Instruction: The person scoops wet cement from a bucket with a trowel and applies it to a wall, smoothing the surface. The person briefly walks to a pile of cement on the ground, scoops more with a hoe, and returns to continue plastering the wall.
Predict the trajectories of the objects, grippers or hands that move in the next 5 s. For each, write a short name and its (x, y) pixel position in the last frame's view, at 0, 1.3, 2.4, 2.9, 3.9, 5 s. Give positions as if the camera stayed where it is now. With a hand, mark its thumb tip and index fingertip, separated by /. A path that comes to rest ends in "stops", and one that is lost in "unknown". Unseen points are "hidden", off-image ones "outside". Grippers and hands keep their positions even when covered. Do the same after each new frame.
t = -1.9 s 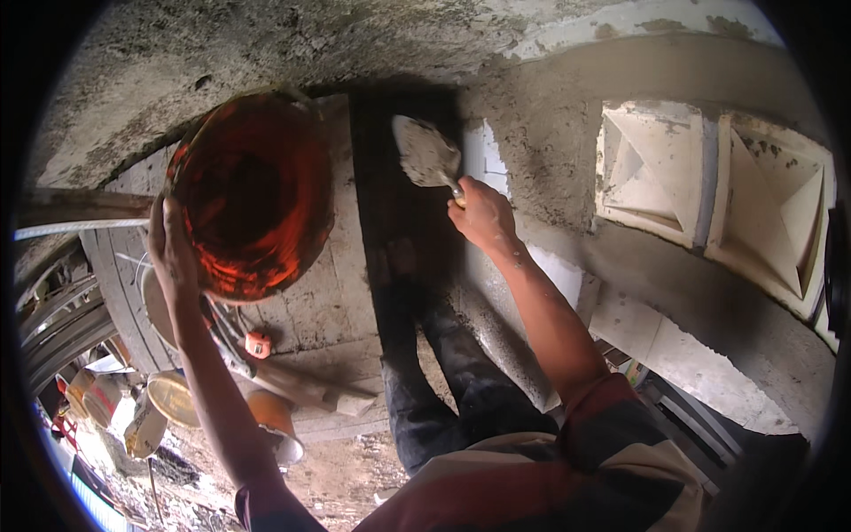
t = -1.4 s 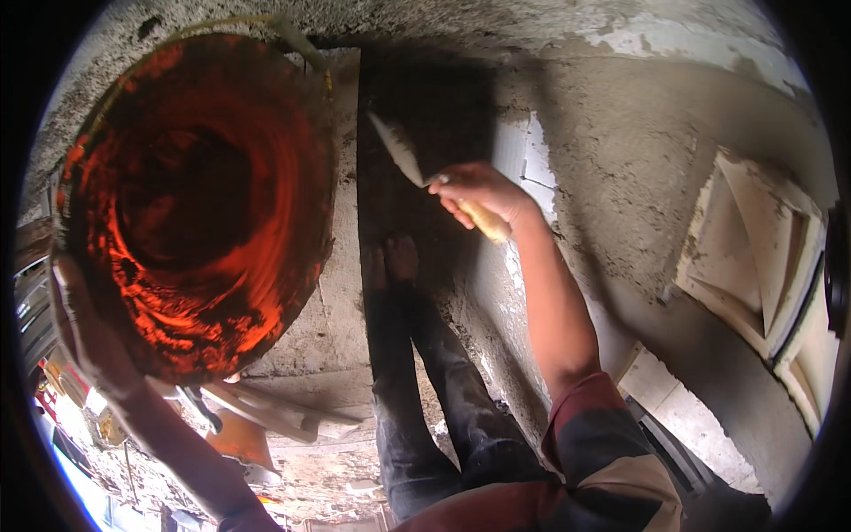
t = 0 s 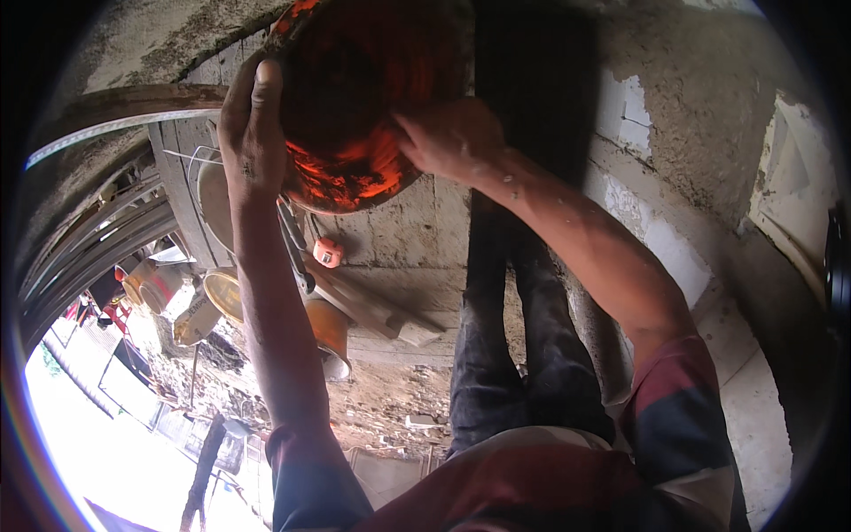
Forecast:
orange-red plastic bucket: (366, 96) (351, 79) (323, 109) (374, 68) (369, 89) (340, 73)
wooden-handled trowel: (392, 117) (409, 77) (593, 130) (458, 73) (439, 79) (450, 72)
left hand: (265, 62)/(280, 50) (241, 67)/(258, 57) (180, 131)/(182, 123) (321, 28)/(310, 21) (277, 66)/(289, 59) (226, 74)/(239, 62)
right hand: (406, 143)/(405, 123) (450, 113)/(454, 93) (593, 134)/(595, 148) (428, 66)/(433, 53) (439, 93)/(424, 79) (500, 114)/(507, 96)

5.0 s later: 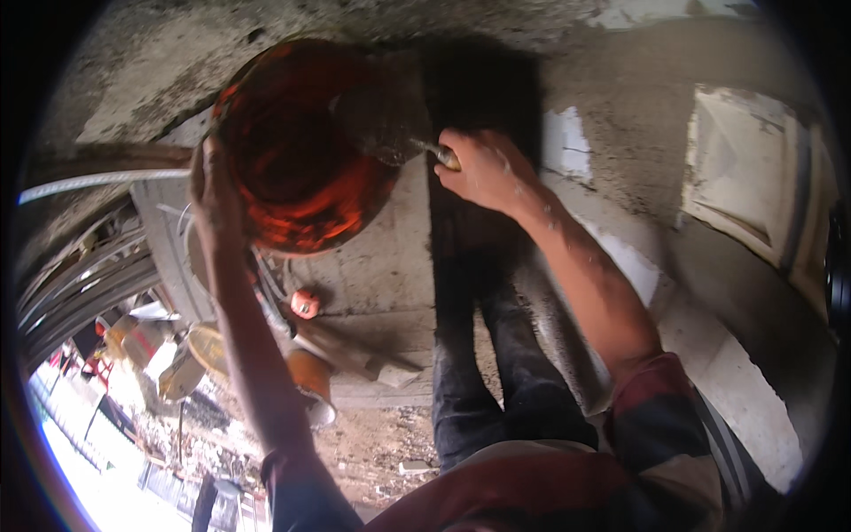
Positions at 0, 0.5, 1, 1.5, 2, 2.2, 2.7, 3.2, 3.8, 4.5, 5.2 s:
orange-red plastic bucket: (306, 144) (298, 159) (306, 158) (328, 158) (288, 273) (340, 412) hidden hidden hidden hidden hidden
wooden-handled trowel: (396, 136) (486, 158) (571, 210) (361, 174) (369, 208) (420, 335) hidden hidden hidden hidden hidden
left hand: (212, 145)/(220, 133) (197, 171)/(197, 164) (213, 173)/(208, 167) (278, 155)/(270, 137) (202, 361)/(158, 296) (201, 460)/(108, 387) unknown
right hand: (440, 167)/(446, 150) (505, 181)/(515, 178) (566, 219)/(567, 226) (370, 175)/(359, 158) (406, 217)/(375, 162) (461, 350)/(427, 310) (461, 220)/(461, 103) (515, 368)/(491, 338) (581, 468)/(529, 356) unknown

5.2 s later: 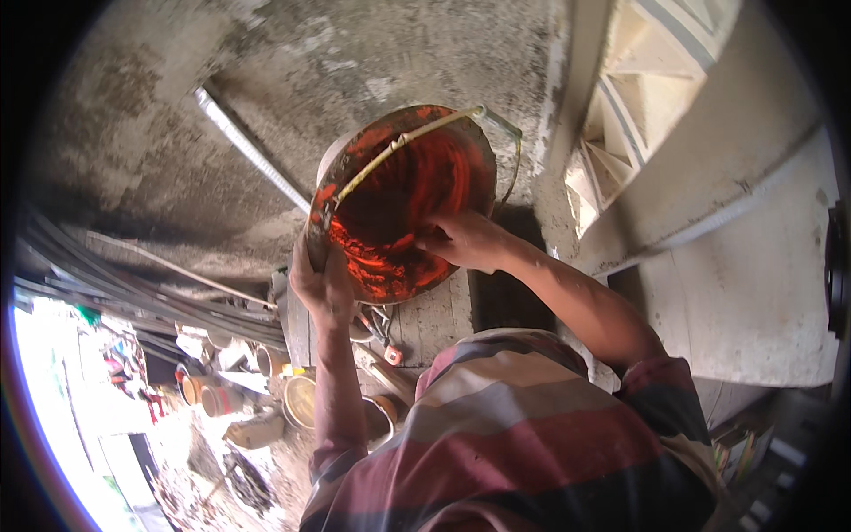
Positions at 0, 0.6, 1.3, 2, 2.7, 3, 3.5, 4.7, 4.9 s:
orange-red plastic bucket: (402, 202) (398, 225) (399, 249) (405, 253) (419, 253) (424, 254) (426, 260) (423, 258) (418, 260)
wooden-handled trowel: (410, 233) (460, 248) (497, 260) (496, 284) (476, 275) (461, 251) (436, 276) (502, 279) (494, 310)
left hand: (332, 247)/(321, 215) (356, 253)/(352, 214) (359, 261)/(355, 253) (373, 240)/(370, 235) (398, 243)/(390, 238) (412, 241)/(410, 235) (401, 252)/(399, 245) (388, 242)/(389, 240) (377, 244)/(378, 243)
right hand: (427, 244)/(421, 229) (429, 249)/(440, 252) (511, 292)/(521, 277) (504, 295)/(505, 294) (489, 296)/(492, 284) (454, 258)/(453, 255) (441, 286)/(442, 277) (509, 305)/(515, 293) (510, 312)/(511, 311)

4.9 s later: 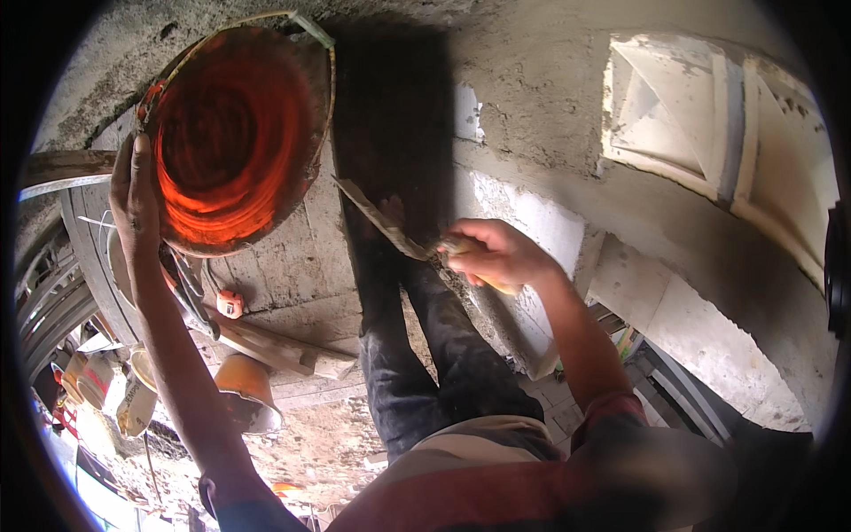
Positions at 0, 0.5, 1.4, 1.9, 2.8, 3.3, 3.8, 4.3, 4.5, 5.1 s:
wooden-handled trowel: (412, 247) (489, 216) (499, 201) (488, 163) (457, 96) (475, 99) (448, 97) (440, 82) (444, 79) (479, 64)
left hand: (137, 138)/(144, 128) (137, 141)/(142, 132) (131, 149)/(136, 139) (122, 160)/(124, 149) (130, 167)/(129, 158) (136, 163)/(133, 159) (132, 162)/(136, 153) (129, 171)/(132, 165) stops
right hand: (452, 264)/(444, 247) (497, 234)/(504, 234) (495, 243)/(514, 228) (493, 181)/(498, 179) (449, 99)/(456, 106) (464, 111)/(473, 114) (450, 134)/(464, 124) (440, 92)/(446, 93) (441, 84)/(450, 85) (470, 72)/(481, 73)

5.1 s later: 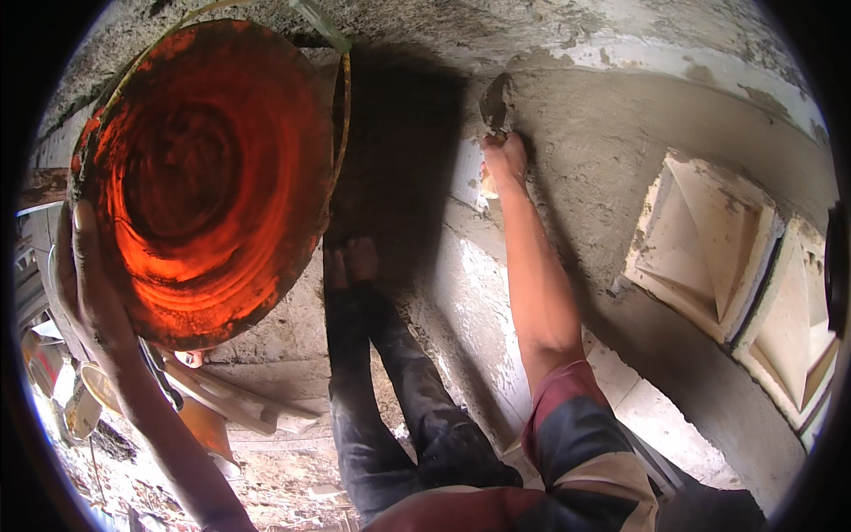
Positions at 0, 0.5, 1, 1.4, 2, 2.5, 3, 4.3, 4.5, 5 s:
orange-red plastic bucket: (202, 184) (205, 186) (207, 192) (212, 193) (211, 190) (213, 194) stops
wooden-handled trowel: (495, 128) (518, 134) (561, 135) (584, 151) (451, 294) (559, 223) (585, 166) (569, 166) (567, 154) (574, 217)
left hand: (80, 210)/(82, 192) (90, 208)/(96, 187) (97, 217)/(102, 190) (103, 216)/(107, 184) (105, 200)/(111, 182) (108, 200)/(111, 179) (111, 196)/(124, 179) (105, 198)/(119, 185) (109, 197)/(120, 175) (110, 208)/(119, 184)
right hand: (484, 135)/(493, 138) (509, 143)/(514, 151) (552, 143)/(553, 154) (572, 161)/(572, 174) (508, 354)/(499, 310) (564, 252)/(565, 253) (567, 182)/(571, 189) (557, 185)/(559, 190) (552, 168)/(558, 174) (554, 239)/(558, 244)

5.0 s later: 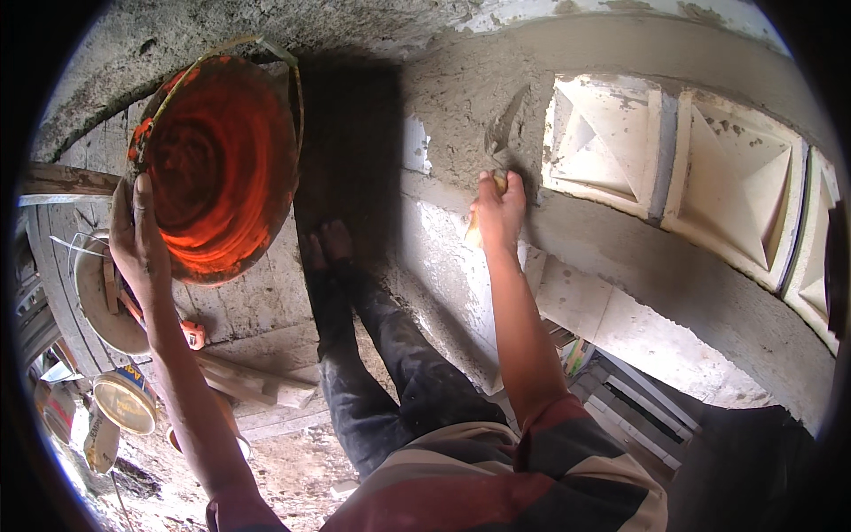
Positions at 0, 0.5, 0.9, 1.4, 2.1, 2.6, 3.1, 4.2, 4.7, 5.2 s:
orange-red plastic bucket: (215, 169) (209, 175) (211, 176) (221, 172) (228, 167) (218, 170) (268, 197) (407, 466) (391, 440) outside
wooden-handled trowel: (496, 153) (379, 238) (451, 187) (481, 176) (476, 230) (472, 268) (451, 325) (434, 428) (364, 430) outside
left hand: (141, 179)/(141, 169) (132, 185)/(136, 179) (132, 188)/(133, 182) (147, 181)/(143, 175) (162, 166)/(151, 162) (144, 175)/(131, 168) (204, 264)/(184, 226) (391, 491)/(381, 484) (378, 497)/(356, 493) outside
right hand: (481, 173)/(488, 179) (412, 271)/(408, 247) (453, 212)/(459, 212) (473, 195)/(483, 193) (460, 271)/(480, 260) (479, 294)/(481, 290) (475, 388)/(472, 348) (453, 436)/(434, 413) (370, 451)/(378, 427) outside

